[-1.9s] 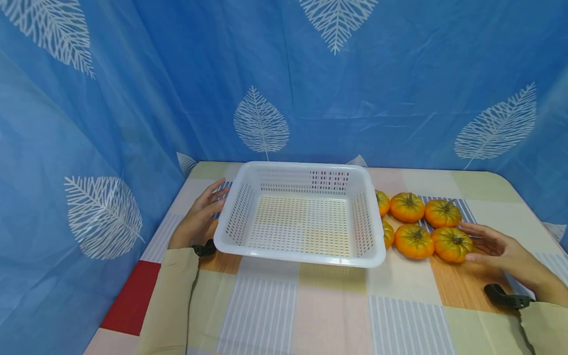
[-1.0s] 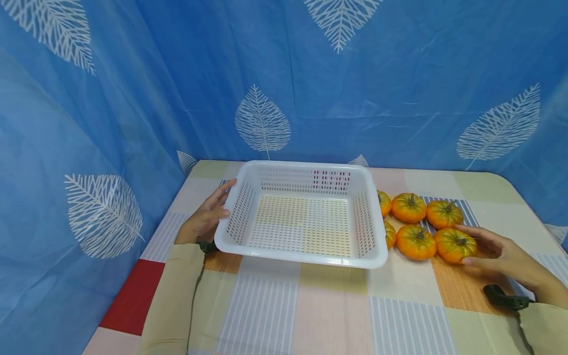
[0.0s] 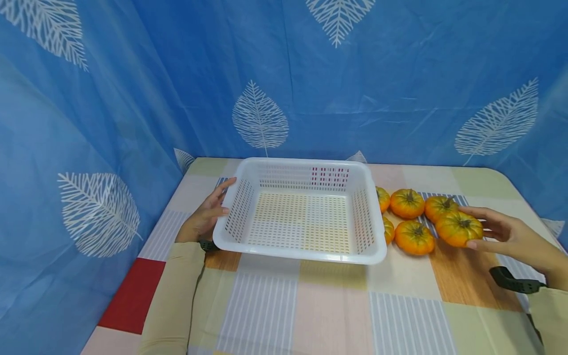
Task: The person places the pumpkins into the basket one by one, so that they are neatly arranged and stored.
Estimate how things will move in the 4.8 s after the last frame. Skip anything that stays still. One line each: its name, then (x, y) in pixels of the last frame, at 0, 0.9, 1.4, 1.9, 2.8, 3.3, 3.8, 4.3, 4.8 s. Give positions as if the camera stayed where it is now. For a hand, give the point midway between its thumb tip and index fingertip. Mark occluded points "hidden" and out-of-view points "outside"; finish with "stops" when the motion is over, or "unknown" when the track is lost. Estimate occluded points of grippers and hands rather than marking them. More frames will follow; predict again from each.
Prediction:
small orange pumpkin: (459, 229) (443, 213) (426, 206) (404, 201) (370, 185) (349, 184) (330, 182) (314, 181) (302, 180)
right hand: (465, 224) (449, 210) (432, 205) (413, 200) (377, 182) (355, 181) (337, 179) (321, 178) (309, 177)

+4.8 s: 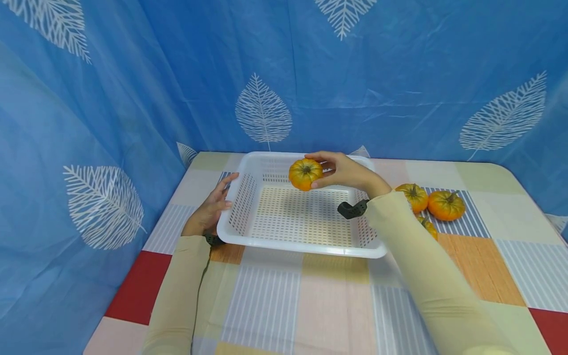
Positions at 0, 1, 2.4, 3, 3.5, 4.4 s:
small orange pumpkin: (305, 175) (283, 179) (270, 189) stops
right hand: (312, 172) (288, 177) (273, 187) (276, 184) (274, 177) (276, 168)

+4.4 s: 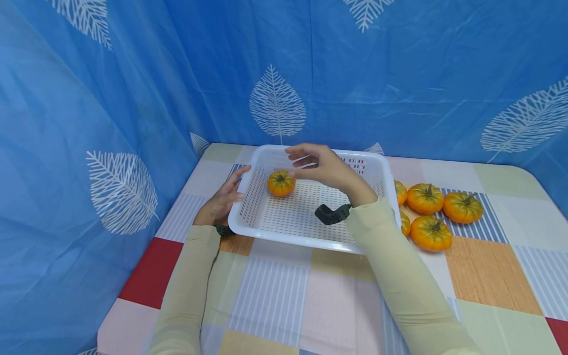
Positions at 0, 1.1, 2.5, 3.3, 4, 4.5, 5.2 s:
right hand: (290, 163) (324, 170) (384, 199) (406, 211) (420, 218) (432, 220) (441, 221)

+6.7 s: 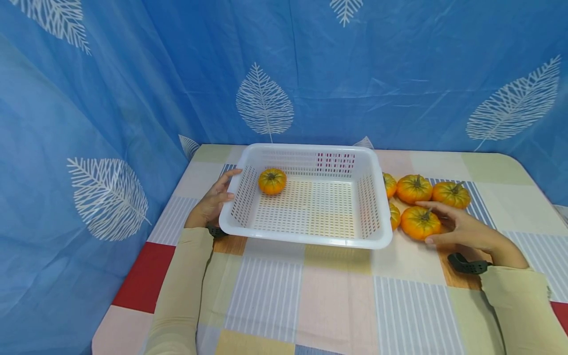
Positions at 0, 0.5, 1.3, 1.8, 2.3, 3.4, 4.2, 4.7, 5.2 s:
small orange pumpkin: (421, 223) (421, 221) (423, 212) (423, 209) (422, 207) (407, 202) (387, 193) (369, 186) (351, 180)
right hand: (425, 221) (426, 219) (428, 210) (429, 206) (425, 206) (412, 202) (393, 194) (375, 185) (356, 178)

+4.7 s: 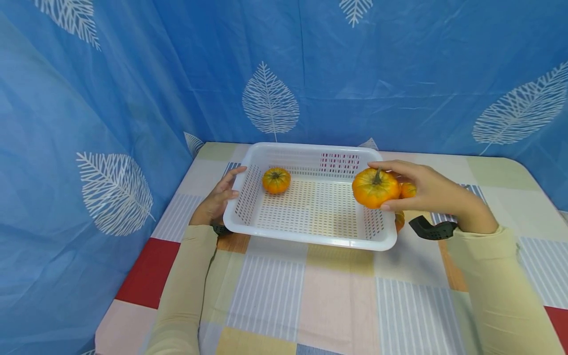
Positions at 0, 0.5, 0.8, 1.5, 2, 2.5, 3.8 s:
small orange pumpkin: (375, 187) (358, 180) (349, 175) (331, 167) (322, 167) (315, 168) (312, 182)
right hand: (381, 187) (362, 179) (353, 174) (335, 165) (325, 164) (317, 167) (313, 181)

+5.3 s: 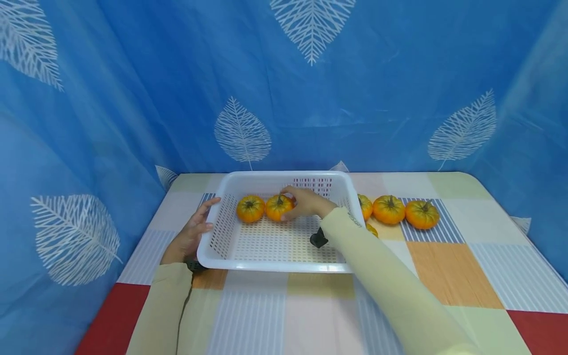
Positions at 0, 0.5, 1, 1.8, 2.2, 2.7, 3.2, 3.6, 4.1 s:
right hand: (281, 205) (283, 203) (286, 194) (298, 186) (316, 187) (340, 194) (363, 203) (372, 211) (375, 221)

